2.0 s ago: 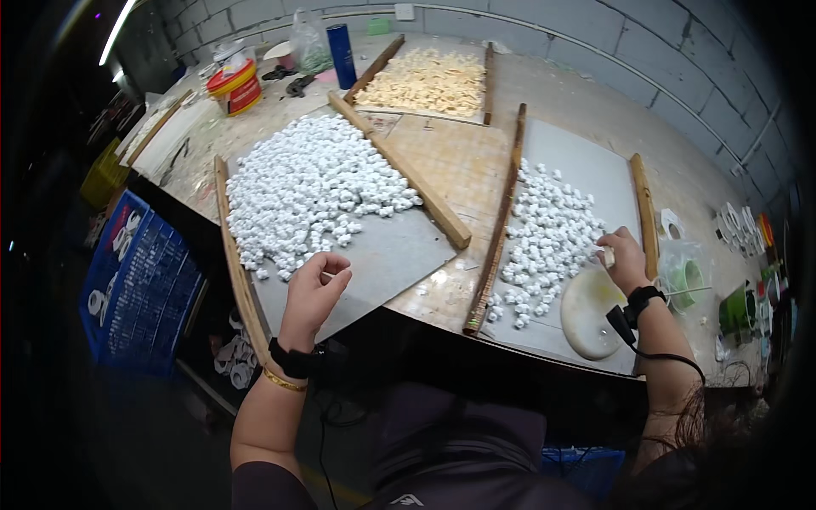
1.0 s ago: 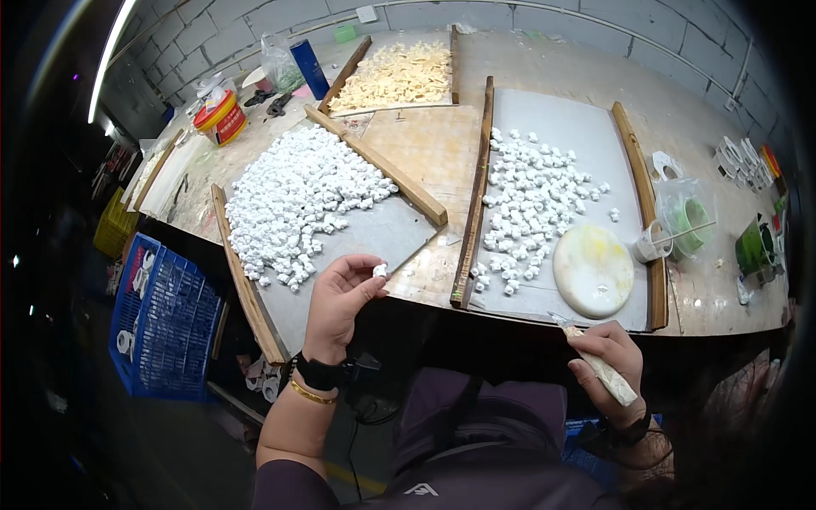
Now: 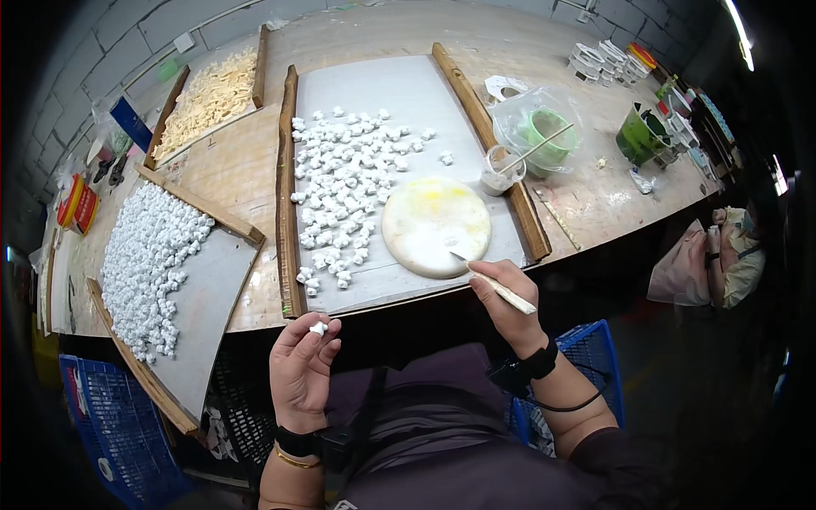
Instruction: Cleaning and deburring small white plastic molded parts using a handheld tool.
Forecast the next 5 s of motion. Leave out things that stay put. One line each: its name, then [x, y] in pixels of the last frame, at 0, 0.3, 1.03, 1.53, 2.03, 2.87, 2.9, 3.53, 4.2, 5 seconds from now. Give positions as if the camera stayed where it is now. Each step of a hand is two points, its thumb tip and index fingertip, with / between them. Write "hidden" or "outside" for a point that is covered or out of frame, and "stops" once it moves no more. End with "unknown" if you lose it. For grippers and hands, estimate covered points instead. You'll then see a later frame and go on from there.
craft knife with taped cream handle: [496, 286] [493, 281] [491, 280] [494, 276] [457, 344] [443, 356] stops
small white molded part: [319, 329] [317, 330] [318, 334] [344, 334] [366, 336] [371, 342] stops
left hand: [314, 334]/[312, 313] [315, 334]/[313, 318] [319, 338]/[311, 325] [342, 341]/[338, 323] [361, 344]/[360, 326] [362, 345]/[361, 332] stops
right hand: [474, 282]/[476, 265] [469, 277]/[472, 262] [471, 275]/[468, 262] [489, 266]/[469, 266] [446, 351]/[429, 330] [424, 370]/[411, 344] [424, 369]/[412, 344] [431, 369]/[418, 344] stops

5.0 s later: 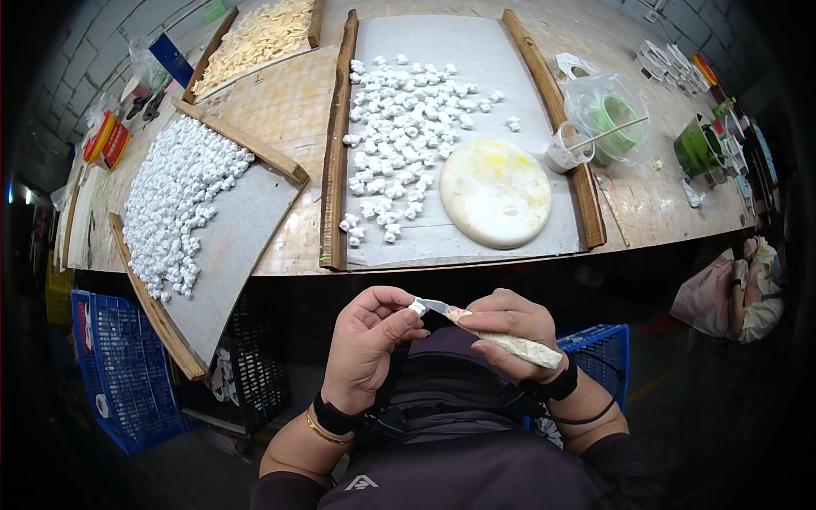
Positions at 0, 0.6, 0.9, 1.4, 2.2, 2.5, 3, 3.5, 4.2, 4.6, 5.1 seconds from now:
craft knife with taped cream handle: [495, 335] [502, 330] [496, 320] [436, 312] [440, 61] [433, 66] [423, 26] [562, 227] [556, 249] [555, 265] [503, 330]
small white molded part: hidden hidden hidden hidden hidden hidden hidden [209, 213] [293, 296] [388, 299] [396, 300]
left hand: [409, 311]/[408, 298] [415, 315]/[411, 297] [423, 319]/[410, 290] [407, 316]/[393, 282] [236, 243]/[234, 232] [194, 247]/[190, 242] [222, 213]/[222, 207] [208, 219]/[205, 205] [293, 303]/[291, 281] [383, 311]/[382, 280] [385, 309]/[394, 284]
right hand: [474, 346]/[466, 320] [483, 341]/[475, 313] [470, 329]/[462, 309] [423, 327]/[405, 306] [429, 65]/[427, 58] [424, 68]/[425, 63] [402, 35]/[403, 24] [530, 230]/[530, 207] [539, 240]/[529, 233] [574, 251]/[531, 252] [494, 347]/[474, 315]

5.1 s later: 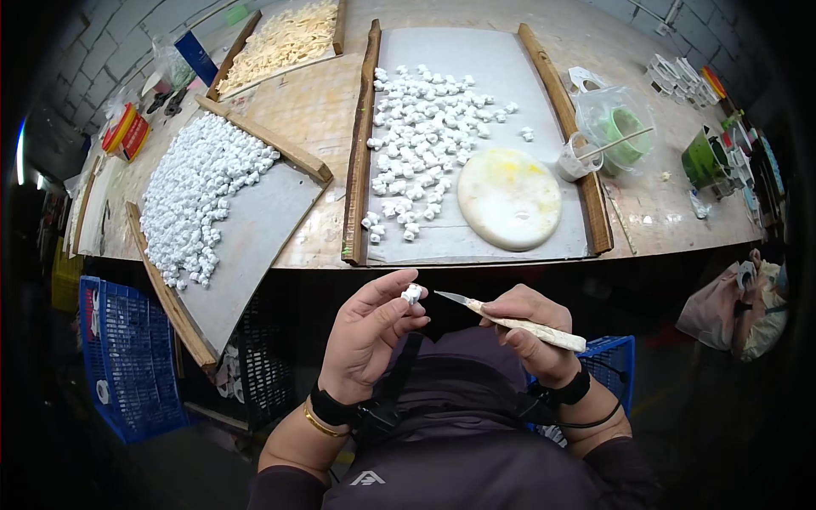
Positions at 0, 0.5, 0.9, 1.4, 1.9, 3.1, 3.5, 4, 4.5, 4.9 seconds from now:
craft knife with taped cream handle: [514, 323] [519, 316] [522, 315] [518, 314] [515, 318] [468, 308] [454, 302] [503, 320] [499, 329] [499, 328]
small white molded part: [413, 293] [412, 289] [411, 291] [405, 286] [405, 288] [410, 300] [413, 305] [413, 309] [418, 314] [418, 314]
left hand: [402, 301]/[411, 279] [400, 295]/[405, 279] [414, 307]/[409, 271] [393, 290]/[402, 270] [397, 288]/[397, 279] [393, 288]/[410, 297] [396, 289]/[415, 302] [400, 289]/[420, 298] [409, 294]/[422, 304] [408, 294]/[424, 305]
right hand: [506, 338]/[487, 308] [517, 327]/[494, 300] [519, 325]/[498, 301] [513, 325]/[493, 302] [508, 328]/[490, 305] [444, 323]/[443, 294] [430, 317]/[429, 287] [499, 333]/[479, 307] [492, 345]/[476, 319] [492, 343]/[476, 317]

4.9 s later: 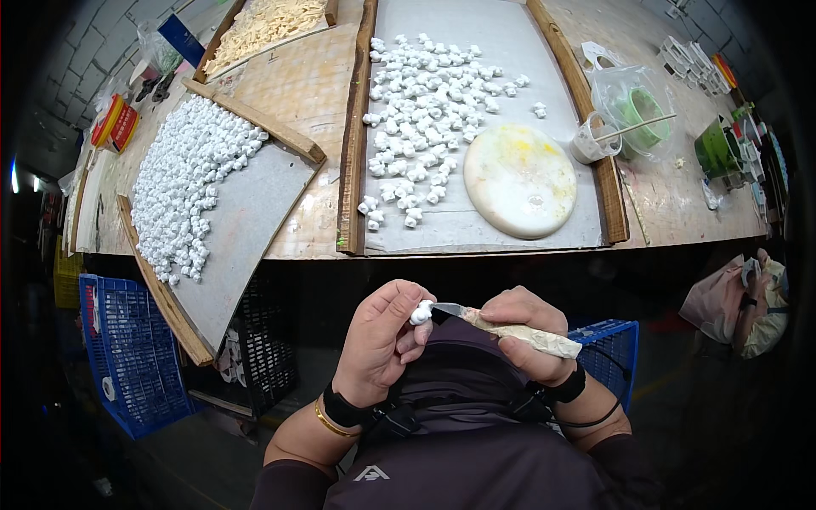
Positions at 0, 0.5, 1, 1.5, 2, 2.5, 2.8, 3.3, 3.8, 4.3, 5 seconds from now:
craft knife with taped cream handle: [510, 329] [515, 326] [482, 309] [467, 310] [486, 307] [487, 309] [490, 303] [487, 305] [486, 311] [485, 315] [475, 308]
small white molded part: [422, 311] [421, 308] [427, 307] [434, 312] [451, 312] [452, 313] [454, 308] [451, 307] [451, 311] [451, 314] [442, 305]
left hand: [411, 289]/[428, 301] [408, 287]/[426, 296] [415, 289]/[427, 291] [431, 312]/[425, 279] [439, 322]/[443, 309] [440, 324]/[442, 311] [439, 318]/[447, 317] [434, 316]/[446, 318] [441, 322]/[447, 316] [445, 329]/[446, 317] [428, 312]/[440, 319]
right hand: [502, 344]/[485, 316] [506, 336]/[493, 309] [447, 333]/[462, 299] [437, 330]/[448, 300] [450, 325]/[467, 297] [451, 327]/[468, 296] [454, 326]/[475, 290] [451, 324]/[472, 295] [449, 322]/[470, 310] [449, 324]/[471, 314] [443, 318]/[458, 296]

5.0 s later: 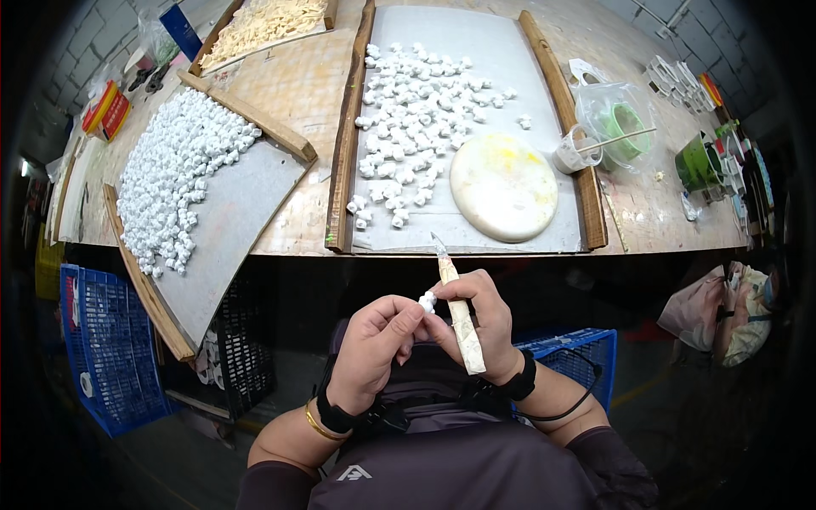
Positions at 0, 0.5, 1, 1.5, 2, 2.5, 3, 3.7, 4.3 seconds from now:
craft knife with taped cream handle: [459, 306] [473, 300] [479, 270] [469, 289] [493, 189] [482, 59] [470, 45] [381, 267] [449, 308]
small white molded part: [427, 302] [437, 304] [459, 291] [432, 307] [453, 186] hidden hidden hidden hidden
small white molded part: hidden hidden hidden hidden hidden hidden hidden [247, 237] [403, 299]
left hand: [413, 308]/[424, 316] [414, 316]/[425, 313] [365, 317]/[374, 317] [395, 328]/[408, 325] [338, 298]/[345, 296] [204, 233]/[204, 228] [210, 204]/[204, 194] [247, 249]/[239, 229] [401, 318]/[399, 287]
right hand: [428, 316]/[443, 293] [445, 318]/[455, 286] [479, 304]/[471, 267] [443, 324]/[452, 285] [456, 202]/[468, 172] [470, 66]/[474, 49] [458, 48]/[464, 36] [344, 286]/[345, 263] [412, 309]/[422, 292]

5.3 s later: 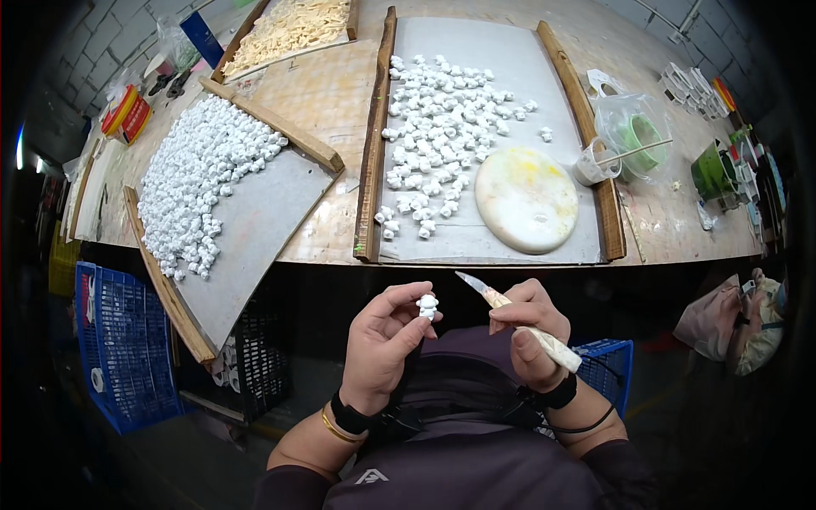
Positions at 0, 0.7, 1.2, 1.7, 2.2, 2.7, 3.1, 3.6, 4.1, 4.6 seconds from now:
craft knife with taped cream handle: [518, 321] [509, 327] [510, 326] [512, 324] [476, 321] [485, 318] [480, 321] [493, 330] [581, 276] [572, 267]
small white molded part: [427, 306] [433, 312] [432, 312] [430, 311] [433, 311] [447, 308] [446, 307] [440, 304] stops
left hand: [428, 322]/[425, 285] [433, 327]/[433, 290] [430, 326]/[431, 292] [428, 323]/[428, 293] [424, 314]/[432, 298] [444, 328]/[442, 295] [443, 324]/[442, 290] [438, 318]/[437, 286] [436, 310]/[439, 288] [436, 311]/[436, 291]
right hand: [513, 336]/[495, 315] [511, 337]/[484, 316] [512, 337]/[486, 317] [507, 333]/[490, 311] [452, 328]/[453, 313] [455, 319]/[466, 310] [454, 317]/[464, 314] [463, 330]/[472, 321] [565, 262]/[564, 249] [558, 254]/[552, 241]

